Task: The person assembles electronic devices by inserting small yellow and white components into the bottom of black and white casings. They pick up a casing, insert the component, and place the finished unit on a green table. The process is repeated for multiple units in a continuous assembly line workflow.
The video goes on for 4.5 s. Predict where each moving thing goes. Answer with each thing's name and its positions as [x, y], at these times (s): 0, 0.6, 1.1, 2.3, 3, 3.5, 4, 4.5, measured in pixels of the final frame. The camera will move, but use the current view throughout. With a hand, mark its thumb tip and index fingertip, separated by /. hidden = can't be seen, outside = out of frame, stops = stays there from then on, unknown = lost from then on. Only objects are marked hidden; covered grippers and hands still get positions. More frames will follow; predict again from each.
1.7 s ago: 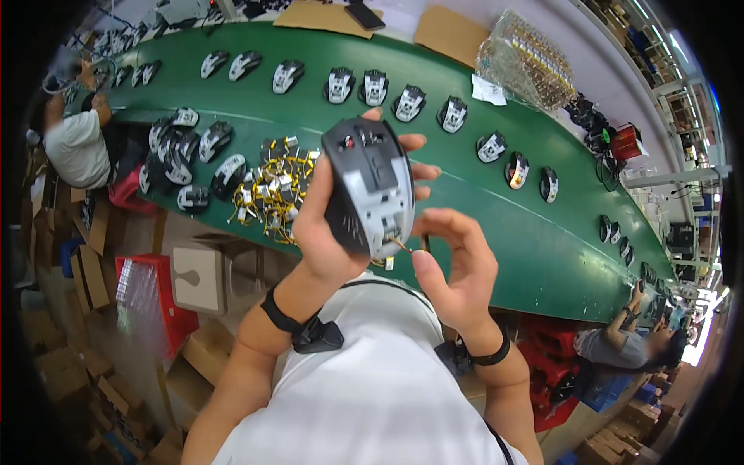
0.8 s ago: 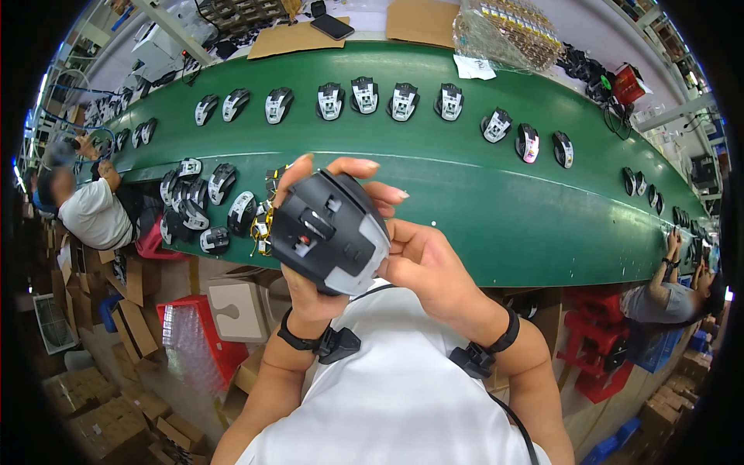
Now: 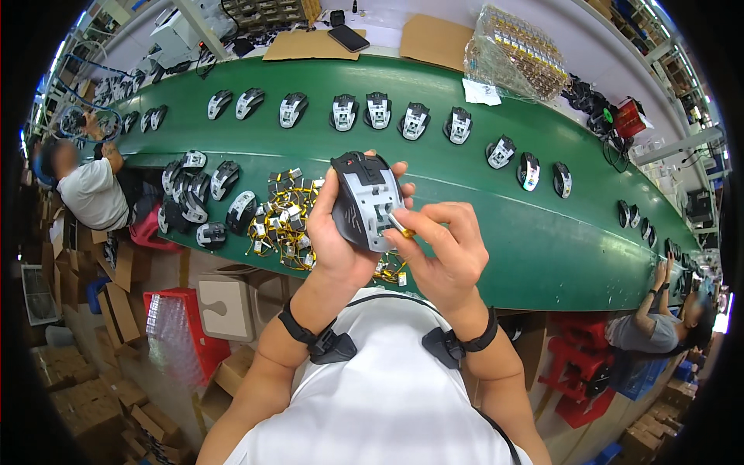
black and white mouse casing: [367, 202] [357, 208] [358, 205] [347, 190] [478, 139] [487, 142] stops
black and white mouse casing: [501, 152] [501, 152] [501, 152] [501, 152] [501, 152] [512, 157] [312, 215] [300, 226]
small yellow and silver wired battery: [401, 226] [378, 239] [376, 234] [364, 223] hidden hidden hidden hidden
left hand: [328, 170]/[377, 151] [322, 172]/[375, 154] [327, 167]/[376, 157] [326, 167]/[361, 151] [335, 203]/[339, 200] [348, 190]/[352, 189] [283, 183]/[324, 179] [267, 201]/[303, 195]
right hand: [391, 235]/[404, 210] [374, 254]/[388, 239] [396, 251]/[394, 239] [397, 227]/[415, 178] [466, 149]/[487, 139] [504, 149]/[520, 146] [370, 181]/[371, 182] [356, 189]/[355, 189]

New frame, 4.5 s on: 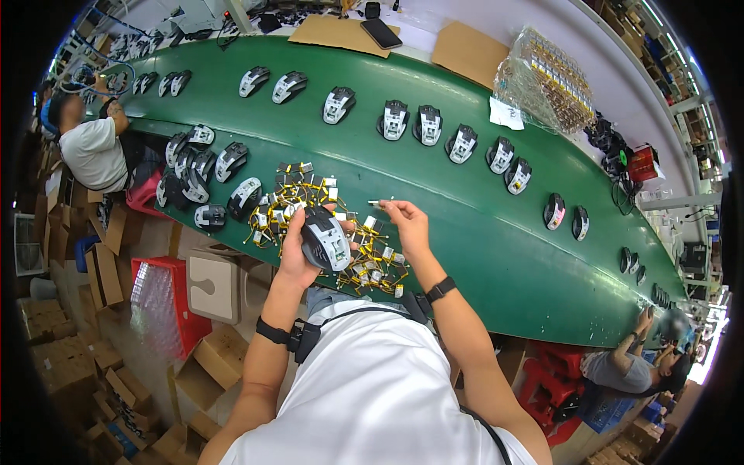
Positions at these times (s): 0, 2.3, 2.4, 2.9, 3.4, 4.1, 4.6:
black and white mouse casing: [327, 239] [356, 263] [356, 265] [352, 266] [329, 271] [305, 298] [301, 294]
left hand: [295, 208]/[335, 206] [316, 209]/[375, 225] [316, 212]/[375, 227] [307, 217]/[371, 225] [263, 252]/[338, 214] [253, 361]/[303, 249] [248, 355]/[300, 242]
right hand: [387, 205]/[386, 204] [387, 300]/[387, 299] [389, 305]/[390, 305] [389, 313]/[384, 307] [390, 316]/[393, 293] [349, 313]/[346, 304] [344, 312]/[336, 298]

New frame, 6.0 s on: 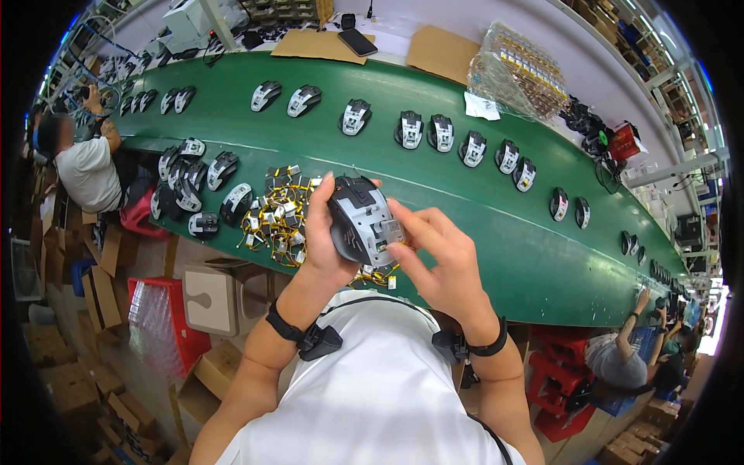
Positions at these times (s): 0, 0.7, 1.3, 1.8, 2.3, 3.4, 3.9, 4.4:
black and white mouse casing: [364, 221] [367, 217] [382, 224] [361, 216] [360, 238] [550, 202] stops
black and white mouse casing: [507, 156] [507, 156] [507, 156] [507, 156] [507, 156] [510, 156] [350, 189] [278, 216]
small yellow and silver wired battery: [393, 231] [382, 233] [387, 241] [380, 218] [393, 241] hidden hidden hidden
left hand: [319, 176]/[374, 182] [318, 175]/[372, 182] [337, 177]/[381, 189] [321, 173]/[372, 181] [350, 181]/[393, 196] [363, 199]/[364, 192] [330, 189]/[347, 185] [267, 216]/[293, 205]
right hand: [389, 253]/[393, 205] [384, 260]/[386, 233] [400, 263]/[402, 250] [387, 247]/[389, 229] [404, 266]/[411, 240] [500, 160]/[517, 151] [376, 218]/[378, 198] [345, 172]/[351, 171]

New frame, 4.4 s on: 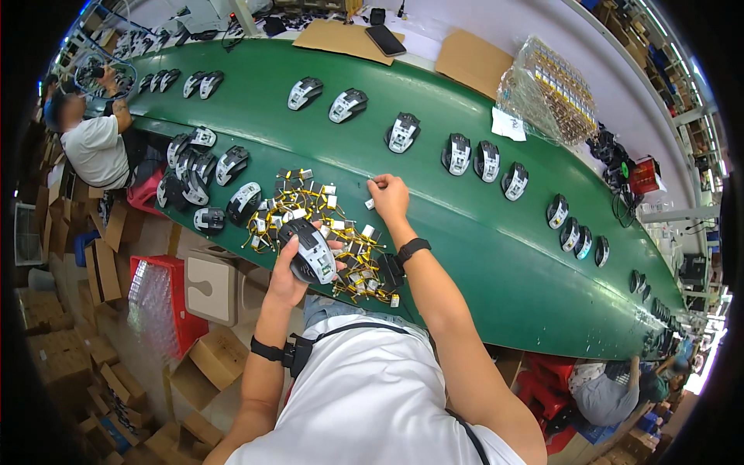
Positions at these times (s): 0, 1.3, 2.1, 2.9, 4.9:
black and white mouse casing: [309, 251] [364, 285] [353, 296] [329, 318] [352, 273]
small yellow and silver wired battery: [371, 203] [429, 336] hidden hidden [365, 292]
left hand: [291, 235]/[318, 223] [349, 238]/[398, 232] [350, 243]/[388, 248] [323, 356]/[358, 229] [341, 222]/[389, 237]
right hand: [372, 185]/[379, 184] [397, 322]/[404, 317] [392, 326]/[386, 320] [372, 327]/[366, 318] [379, 307]/[383, 304]

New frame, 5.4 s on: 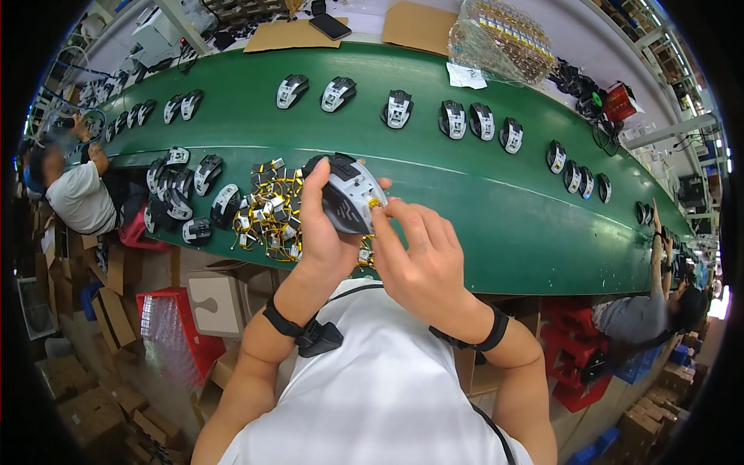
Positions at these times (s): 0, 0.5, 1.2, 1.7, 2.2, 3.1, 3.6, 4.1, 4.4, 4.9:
black and white mouse casing: [348, 194] [345, 190] [534, 152] [542, 156] stops
black and white mouse casing: [511, 135] [511, 135] [511, 135] [498, 133] [273, 209] [316, 214] [341, 221] [327, 204] [336, 198] [338, 205]
small yellow and silver wired battery: [373, 201] [365, 215] hidden hidden hidden hidden hidden hidden hidden hidden
small yellow and silver wired battery: hidden hidden hidden hidden [342, 205] [380, 199] [400, 203] hidden hidden hidden
left hand: [313, 164]/[364, 162] [312, 165]/[370, 159] [330, 199]/[326, 187] [323, 178]/[326, 173] [253, 196]/[281, 188] [306, 225]/[336, 185] [323, 210]/[359, 194] [298, 179]/[346, 166] [296, 165]/[344, 150] [306, 168]/[349, 170]
right hand: [384, 242]/[377, 217] [410, 241]/[406, 209] [527, 158]/[545, 162] [488, 141]/[502, 134] [336, 207]/[341, 200] [361, 190]/[367, 187] [377, 193]/[380, 188] [395, 194]/[397, 191] [377, 240]/[380, 234] [381, 245]/[382, 238]

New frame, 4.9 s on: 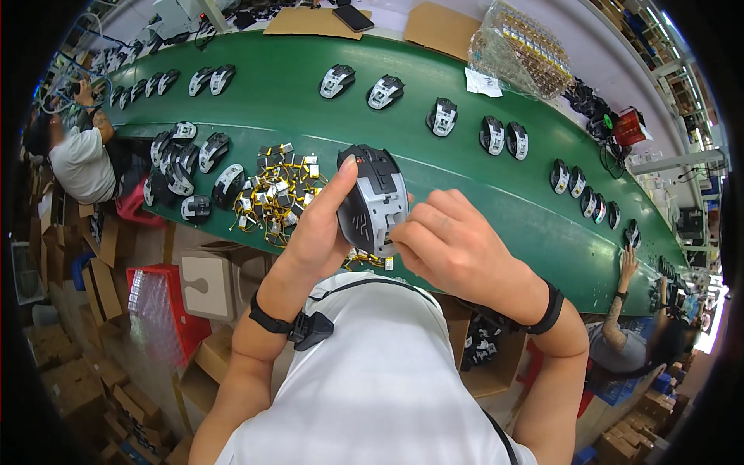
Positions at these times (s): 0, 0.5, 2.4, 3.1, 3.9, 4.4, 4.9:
black and white mouse casing: [373, 201] [379, 205] [338, 192] [321, 188] [315, 182] [307, 181] [335, 197]
small yellow and silver wired battery: hidden hidden hidden hidden [399, 204] [325, 202] [347, 216]
left hand: [343, 158]/[387, 167] [351, 162]/[387, 171] [305, 202]/[336, 135] [289, 191]/[326, 138] [276, 159]/[332, 151] [274, 152]/[319, 148] [308, 164]/[344, 168]
right hand: [412, 247]/[416, 242] [408, 245]/[412, 240] [376, 235]/[368, 233] [354, 224]/[344, 224] [380, 214]/[399, 182] [344, 212]/[332, 192] [351, 226]/[355, 212]

